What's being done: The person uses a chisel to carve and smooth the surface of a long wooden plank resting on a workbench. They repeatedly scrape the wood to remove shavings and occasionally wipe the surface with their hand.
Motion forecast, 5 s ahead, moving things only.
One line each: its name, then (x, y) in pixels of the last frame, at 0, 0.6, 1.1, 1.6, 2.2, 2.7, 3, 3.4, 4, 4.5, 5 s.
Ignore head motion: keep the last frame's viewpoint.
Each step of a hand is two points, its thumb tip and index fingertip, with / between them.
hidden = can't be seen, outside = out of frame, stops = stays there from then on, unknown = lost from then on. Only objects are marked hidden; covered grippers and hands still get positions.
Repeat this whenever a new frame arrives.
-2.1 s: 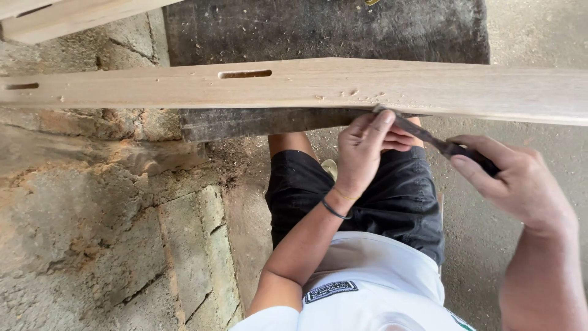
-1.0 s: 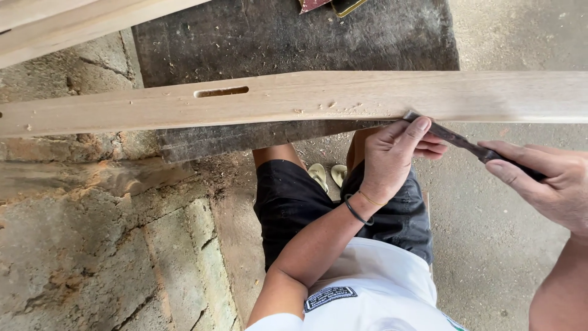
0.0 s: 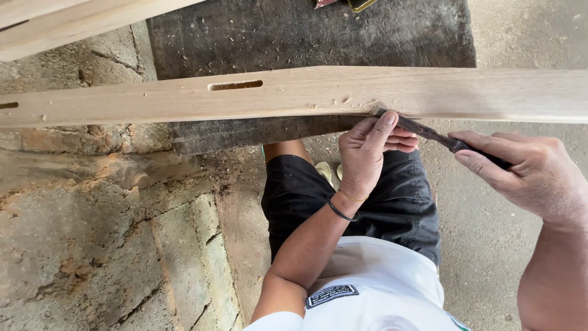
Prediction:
chisel with black handle: (449, 143) (411, 139) (487, 150) (443, 143) (409, 140) (370, 137) (434, 143) (419, 137) (401, 139) (495, 149) (476, 150)
left hand: (393, 117)/(402, 129) (354, 117)/(365, 130) (436, 120)/(443, 132) (388, 116)/(397, 130) (355, 116)/(365, 130) (320, 122)/(333, 128) (384, 125)/(394, 130) (367, 117)/(382, 130) (346, 120)/(362, 134) (430, 197)/(426, 174) (434, 125)/(439, 133)
right hand: (462, 156)/(454, 135) (424, 156)/(411, 128) (499, 162)/(493, 144) (458, 158)/(452, 137) (423, 154)/(416, 132) (386, 156)/(377, 130) (444, 156)/(446, 136) (430, 147)/(433, 133) (412, 151)/(413, 137) (497, 164)/(503, 145) (483, 160)/(491, 150)

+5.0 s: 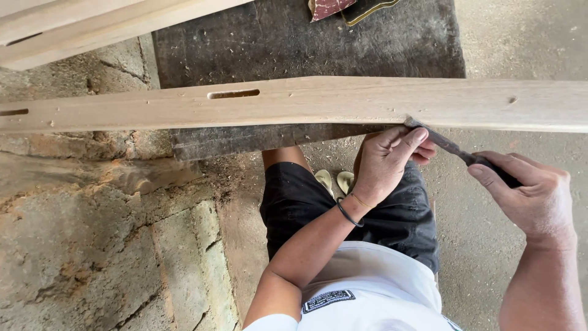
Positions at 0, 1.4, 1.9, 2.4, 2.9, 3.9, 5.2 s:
chisel with black handle: (465, 157) (432, 148) (408, 144) (416, 148) (393, 145) (411, 165) (402, 159)
left hand: (423, 133)/(429, 141) (384, 132)/(391, 138) (357, 130)/(366, 138) (367, 134)/(375, 138) (345, 131)/(354, 140) (365, 136)/(374, 147) (352, 130)/(362, 138)
right hand: (473, 167)/(480, 157) (442, 157)/(448, 147) (418, 152)/(426, 143) (425, 157)/(431, 146) (403, 153)/(411, 144) (433, 197)/(426, 164) (426, 186)/(424, 156)

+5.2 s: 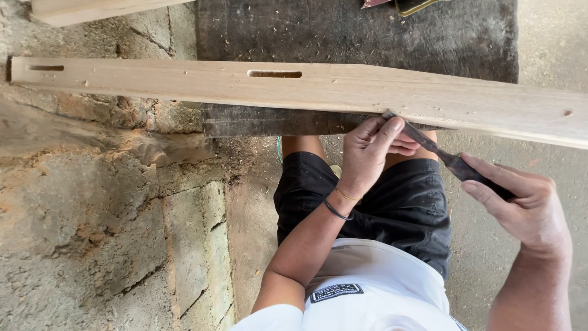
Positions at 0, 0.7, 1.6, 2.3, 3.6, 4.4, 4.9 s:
chisel with black handle: (447, 158) (427, 151) (403, 146) (423, 145) (483, 162) (488, 163) (461, 155)
left hand: (399, 123)/(406, 132) (376, 121)/(382, 130) (349, 118)/(356, 124) (371, 120)/(379, 128) (433, 129)/(437, 140) (436, 128)/(438, 143) (405, 123)/(411, 136)
right hand: (466, 189)/(468, 159) (448, 178)/(446, 151) (422, 169)/(421, 141) (444, 171)/(447, 143) (498, 188)/(504, 161) (507, 187)/(512, 162) (481, 179)/(483, 154)

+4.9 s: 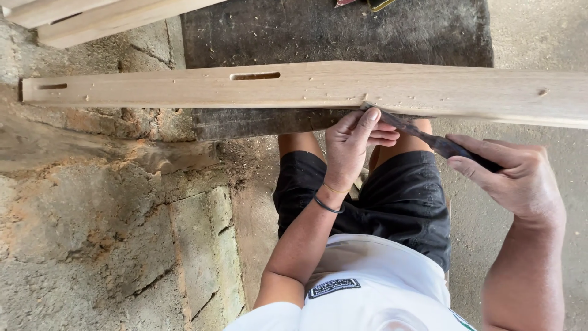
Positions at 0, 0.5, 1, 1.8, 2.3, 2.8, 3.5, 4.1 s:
chisel with black handle: (432, 141) (431, 143) (432, 143) (498, 159) (494, 153) (477, 148) (485, 150) (478, 148)
left hand: (376, 113)/(384, 125) (376, 116)/(385, 126) (378, 114)/(385, 126) (446, 122)/(452, 132) (438, 120)/(443, 128) (417, 115)/(424, 125) (426, 118)/(431, 128) (420, 117)/(426, 127)
right hand: (454, 162)/(454, 137) (453, 166)/(456, 142) (450, 164)/(451, 140) (522, 180)/(521, 159) (518, 171)/(514, 150) (502, 168)/(496, 147) (510, 166)/(508, 149) (506, 166)/(500, 144)

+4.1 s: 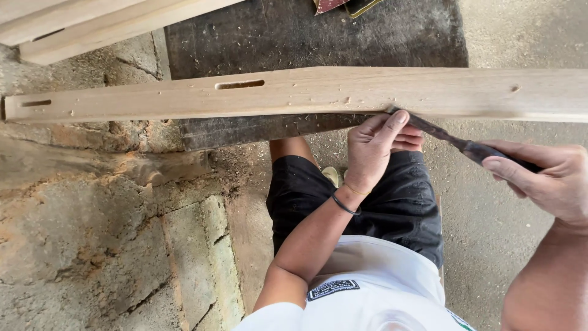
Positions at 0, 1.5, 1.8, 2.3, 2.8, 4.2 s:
chisel with black handle: (461, 144) (571, 150) (562, 150) (554, 156) (477, 155) (465, 147)
left hand: (404, 116)/(411, 126) (404, 156)/(384, 107) (333, 129)/(276, 90) (440, 138)/(440, 154) (422, 122)/(428, 126) (405, 116)/(410, 121)
right hand: (488, 160)/(482, 140) (573, 179)/(547, 187) (566, 180)/(536, 187) (564, 185)/(542, 185) (501, 176)/(496, 158) (494, 166)/(483, 151)

